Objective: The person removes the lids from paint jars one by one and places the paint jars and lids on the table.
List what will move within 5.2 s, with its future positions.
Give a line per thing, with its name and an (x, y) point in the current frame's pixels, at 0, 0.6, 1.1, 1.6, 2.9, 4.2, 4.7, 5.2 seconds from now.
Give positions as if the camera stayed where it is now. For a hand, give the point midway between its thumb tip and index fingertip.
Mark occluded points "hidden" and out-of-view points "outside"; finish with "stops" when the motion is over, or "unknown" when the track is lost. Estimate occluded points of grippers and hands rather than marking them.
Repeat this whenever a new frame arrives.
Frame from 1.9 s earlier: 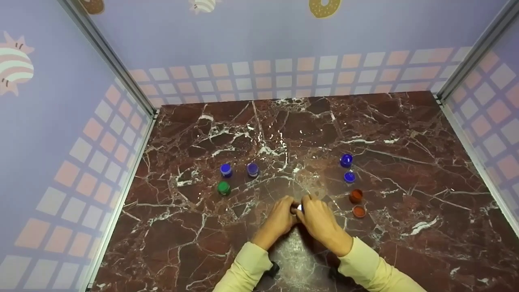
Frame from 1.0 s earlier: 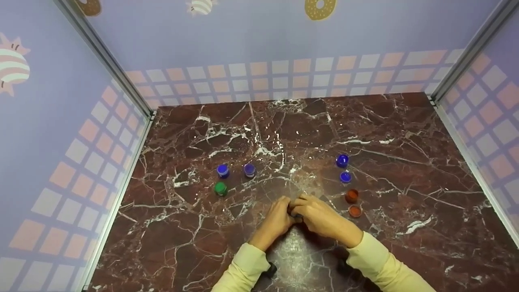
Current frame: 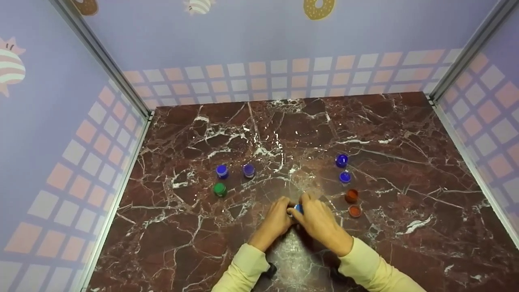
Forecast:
right hand: (293, 203) (294, 208) (294, 211) (298, 193) (293, 207) (300, 192) (301, 191) (294, 204)

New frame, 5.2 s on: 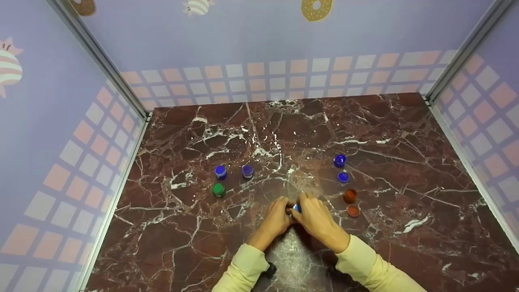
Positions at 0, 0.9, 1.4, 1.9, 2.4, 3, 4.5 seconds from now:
light blue paint jar: (289, 210) (290, 212) (290, 211) (293, 211) (297, 211) (299, 209) (309, 168)
light blue jar lid: (297, 208) (294, 214) (296, 214) (300, 210) (311, 209) (322, 212) (324, 206)
left hand: (290, 208) (292, 211) (292, 212) (293, 212) (295, 209) (298, 206) (309, 165)
right hand: (292, 204) (292, 211) (294, 210) (296, 205) (307, 205) (318, 209) (320, 201)

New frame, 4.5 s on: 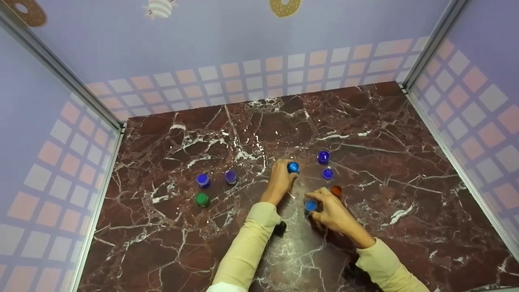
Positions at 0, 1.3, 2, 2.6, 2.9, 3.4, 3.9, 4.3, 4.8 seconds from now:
light blue jar lid: (311, 206) (297, 182) stops
left hand: (293, 165) (291, 158) (291, 158) (290, 158) (282, 157) (245, 160) (232, 168) (231, 171) (238, 178)
right hand: (306, 201) (293, 179) (292, 175) (292, 175) (291, 175) (291, 176) (292, 177) (291, 176) (295, 172)

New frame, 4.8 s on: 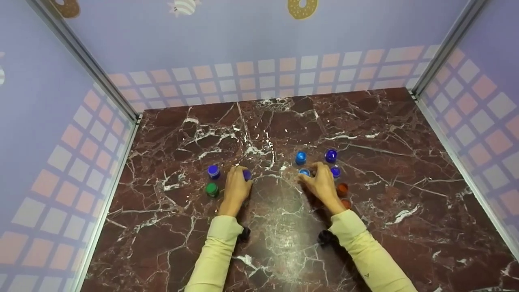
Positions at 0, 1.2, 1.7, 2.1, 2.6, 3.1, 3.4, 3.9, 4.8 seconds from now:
dark purple paint jar: (247, 176) (280, 204) (288, 211) stops
dark purple jar lid: (247, 174) (281, 200) (291, 207) stops
left hand: (247, 171) (279, 199) (288, 206) (286, 206) (288, 207) stops
right hand: (302, 168) (288, 193) (289, 204) (287, 205) (285, 205) (287, 210) (289, 201) (289, 200) (285, 208)

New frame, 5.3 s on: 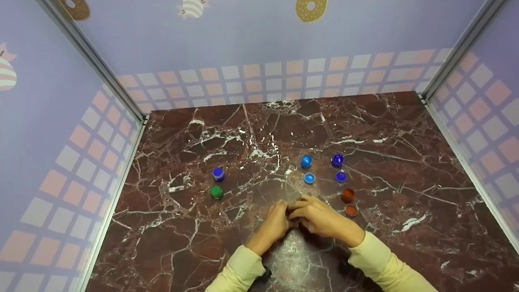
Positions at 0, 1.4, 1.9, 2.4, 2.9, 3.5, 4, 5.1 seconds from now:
right hand: (292, 216) (291, 211) (291, 216) (294, 204) (297, 194) (291, 207) (290, 210) (291, 215)

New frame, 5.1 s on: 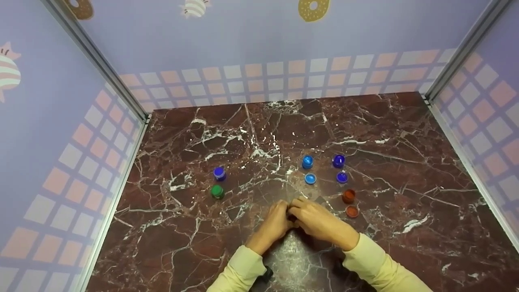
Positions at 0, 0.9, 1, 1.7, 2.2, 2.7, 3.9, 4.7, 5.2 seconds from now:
right hand: (291, 216) (302, 191) (298, 195) (292, 208) stops

